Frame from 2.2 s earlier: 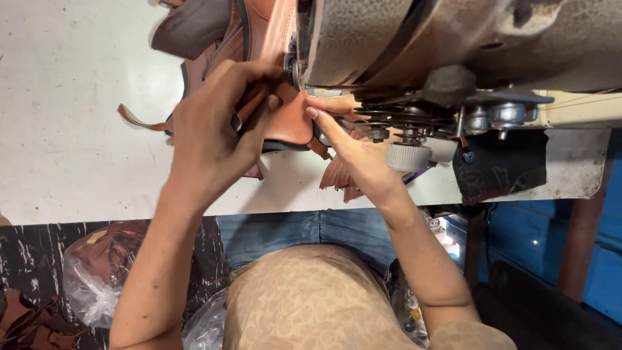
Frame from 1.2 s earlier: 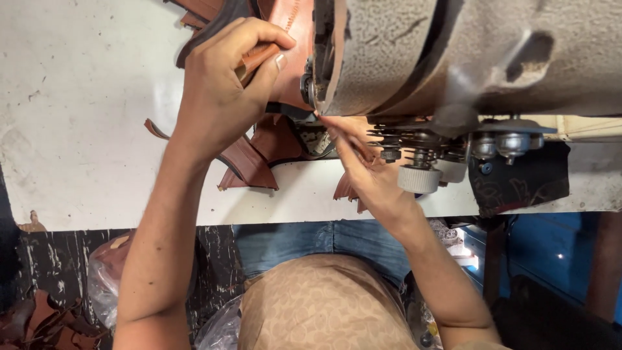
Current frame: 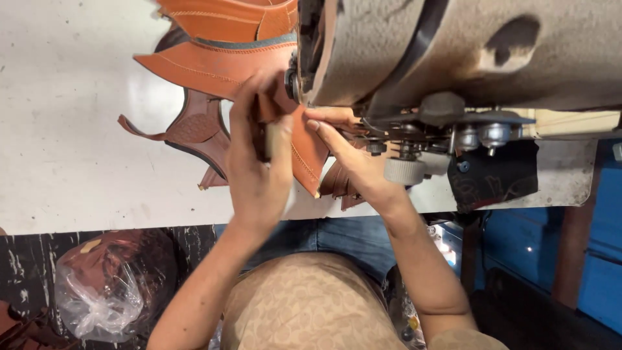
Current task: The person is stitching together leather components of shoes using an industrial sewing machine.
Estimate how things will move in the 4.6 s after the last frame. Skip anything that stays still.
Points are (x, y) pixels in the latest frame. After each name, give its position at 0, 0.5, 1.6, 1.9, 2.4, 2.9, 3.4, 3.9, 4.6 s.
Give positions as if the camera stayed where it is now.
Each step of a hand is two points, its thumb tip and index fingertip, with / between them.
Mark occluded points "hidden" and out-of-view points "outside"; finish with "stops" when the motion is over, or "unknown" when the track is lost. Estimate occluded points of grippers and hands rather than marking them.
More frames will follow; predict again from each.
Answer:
brown leather shoe upper: (264, 76) (285, 68) (266, 54) (266, 54) hidden hidden hidden hidden hidden
brown leather shoe upper: hidden hidden (311, 192) (310, 182) (296, 124) (293, 112) (290, 97) (289, 78) (276, 38)
left hand: (284, 119)/(259, 83) (291, 143)/(265, 95) (290, 157)/(277, 117) (286, 133)/(278, 85) (321, 170)/(301, 168) (290, 169)/(286, 148) (269, 133)/(275, 98) (272, 86)/(288, 58) (253, 68)/(261, 45)
right hand: (326, 129)/(315, 118) (329, 127)/(319, 111) (334, 150)/(332, 123) (324, 128)/(324, 106) (322, 129)/(316, 114) (327, 125)/(320, 115) (326, 129)/(317, 114) (322, 122)/(314, 112) (341, 146)/(323, 116)

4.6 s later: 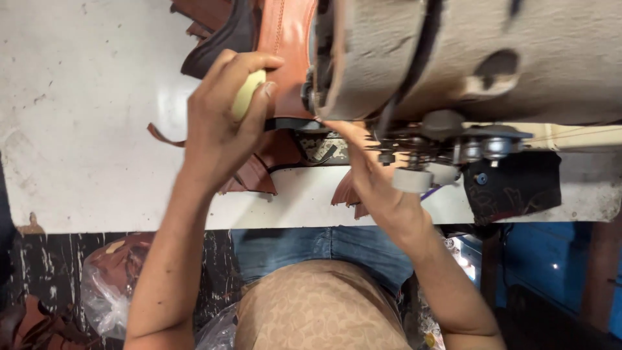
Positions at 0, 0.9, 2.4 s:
brown leather shoe upper: (288, 58) (257, 127) (288, 83)
left hand: (266, 86)/(274, 64) (280, 160)/(277, 151) (285, 123)/(272, 82)
right hand: (347, 155)/(330, 127) (337, 129)/(331, 118) (386, 159)/(384, 149)

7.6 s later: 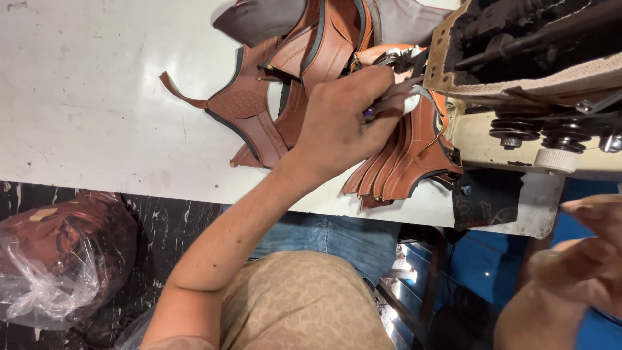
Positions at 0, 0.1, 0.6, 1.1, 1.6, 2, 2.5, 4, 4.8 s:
purple-handled thread snips: (389, 100) (387, 98) (2, 125) (94, 116) (321, 93) (148, 124) (219, 145) (377, 163) (381, 147)
left hand: (394, 103)/(378, 102) (395, 97)/(379, 97) (15, 112)/(8, 117) (114, 95)/(121, 80) (372, 110)/(370, 106) (156, 112)/(162, 104) (245, 143)/(245, 134) (385, 180)/(382, 134) (385, 158)/(420, 130)
right hand: (598, 237)/(574, 202) (570, 231)/(542, 207) (392, 158)/(378, 159) (375, 163)/(360, 160) (325, 230)/(317, 228) (352, 174)/(338, 170) (390, 161)/(380, 151) (413, 153)/(411, 154) (421, 143)/(425, 140)

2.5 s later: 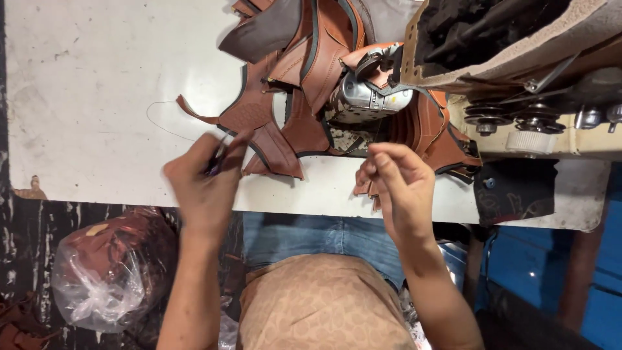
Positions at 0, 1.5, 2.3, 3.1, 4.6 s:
purple-handled thread snips: (218, 157) (368, 160) (365, 143) (360, 108) (356, 110)
left hand: (242, 153)/(240, 145) (378, 177)/(369, 132) (372, 155)/(400, 123) (348, 106)/(365, 67) (361, 101)/(368, 72)
right hand: (383, 157)/(373, 148) (404, 146)/(403, 149) (408, 136)/(412, 132) (385, 105)/(394, 94) (400, 92)/(391, 83)

